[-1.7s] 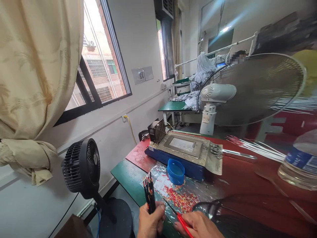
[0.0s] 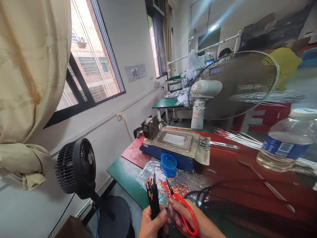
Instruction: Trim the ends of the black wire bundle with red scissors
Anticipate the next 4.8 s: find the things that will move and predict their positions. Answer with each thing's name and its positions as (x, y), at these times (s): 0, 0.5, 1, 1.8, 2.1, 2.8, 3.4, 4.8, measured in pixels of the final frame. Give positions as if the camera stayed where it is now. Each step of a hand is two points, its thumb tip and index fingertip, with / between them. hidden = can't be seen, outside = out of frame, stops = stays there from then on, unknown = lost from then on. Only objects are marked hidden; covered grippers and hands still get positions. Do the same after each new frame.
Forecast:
red scissors: (178, 202) (176, 204) (177, 206) (177, 205) (176, 204) (179, 200) (177, 205) (178, 210)
left hand: (166, 210)/(168, 218) (162, 207)/(165, 214) (166, 216)/(170, 225) (166, 215)/(169, 221) (164, 213)/(165, 214) (164, 211)/(166, 213) (161, 208)/(163, 213) (164, 210)/(166, 219)
right hand: (169, 196)/(173, 220) (166, 204)/(170, 220) (168, 203)/(174, 224) (168, 200)/(172, 222) (167, 201)/(174, 221) (169, 199)/(165, 203) (166, 207)/(162, 206) (168, 207)/(164, 206)

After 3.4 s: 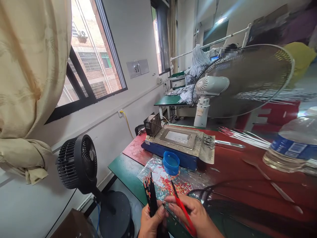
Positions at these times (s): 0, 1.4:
left hand: (163, 205)/(165, 210) (166, 207)/(168, 217)

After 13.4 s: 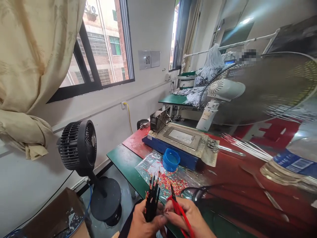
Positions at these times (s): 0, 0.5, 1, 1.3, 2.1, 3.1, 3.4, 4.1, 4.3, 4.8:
black wire bundle: (152, 202) (150, 188) (148, 180) (150, 178) (156, 180) (162, 192) (161, 193) (160, 191) stops
red scissors: (177, 207) (177, 199) (174, 206) (173, 204) (184, 192) (185, 201) (184, 200) (183, 199) (180, 199) (182, 196)
left hand: (164, 216)/(162, 212) (163, 196)/(163, 200) (159, 187)/(158, 190) (161, 183)/(159, 190) (169, 192)/(165, 189) (174, 209)/(175, 210) (173, 206)/(175, 214) (171, 203)/(171, 209) (170, 200)/(169, 203) (171, 200)/(168, 201)
right hand: (164, 212)/(167, 217) (168, 198)/(173, 210) (165, 207)/(178, 215) (165, 206)/(178, 214) (174, 189)/(179, 204) (177, 199)/(180, 215) (176, 198)/(181, 219) (176, 196)/(180, 218) (171, 199)/(176, 217) (175, 193)/(179, 213)

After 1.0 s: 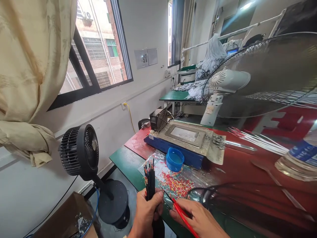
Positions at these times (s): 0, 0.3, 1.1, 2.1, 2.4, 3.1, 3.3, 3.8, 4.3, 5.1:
black wire bundle: (150, 183) (152, 181) (158, 183) (165, 196) (164, 196) (162, 194) (161, 193) (161, 193) (163, 196) (166, 199)
red scissors: (179, 210) (178, 207) (189, 195) (190, 204) (188, 204) (188, 203) (185, 203) (187, 200) (186, 199) (186, 204)
left hand: (161, 190)/(161, 194) (164, 186)/(163, 193) (172, 195)/(169, 192) (178, 214)/(179, 215) (176, 211)/(180, 220) (175, 207)/(176, 213) (174, 204)/(173, 207) (175, 205)/(172, 205) (176, 209)/(179, 217) (177, 217)/(181, 229)
right hand: (169, 211)/(185, 219) (170, 210)/(184, 218) (178, 192)/(184, 207) (181, 203)/(185, 220) (180, 202)/(187, 224) (179, 199)/(185, 223) (174, 202)/(182, 222) (178, 197)/(185, 218) (179, 197)/(180, 216) (177, 202)/(180, 222)

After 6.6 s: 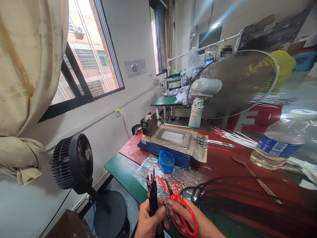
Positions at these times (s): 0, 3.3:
red scissors: (176, 201) (183, 140)
right hand: (169, 197)/(174, 217) (175, 136)/(181, 143)

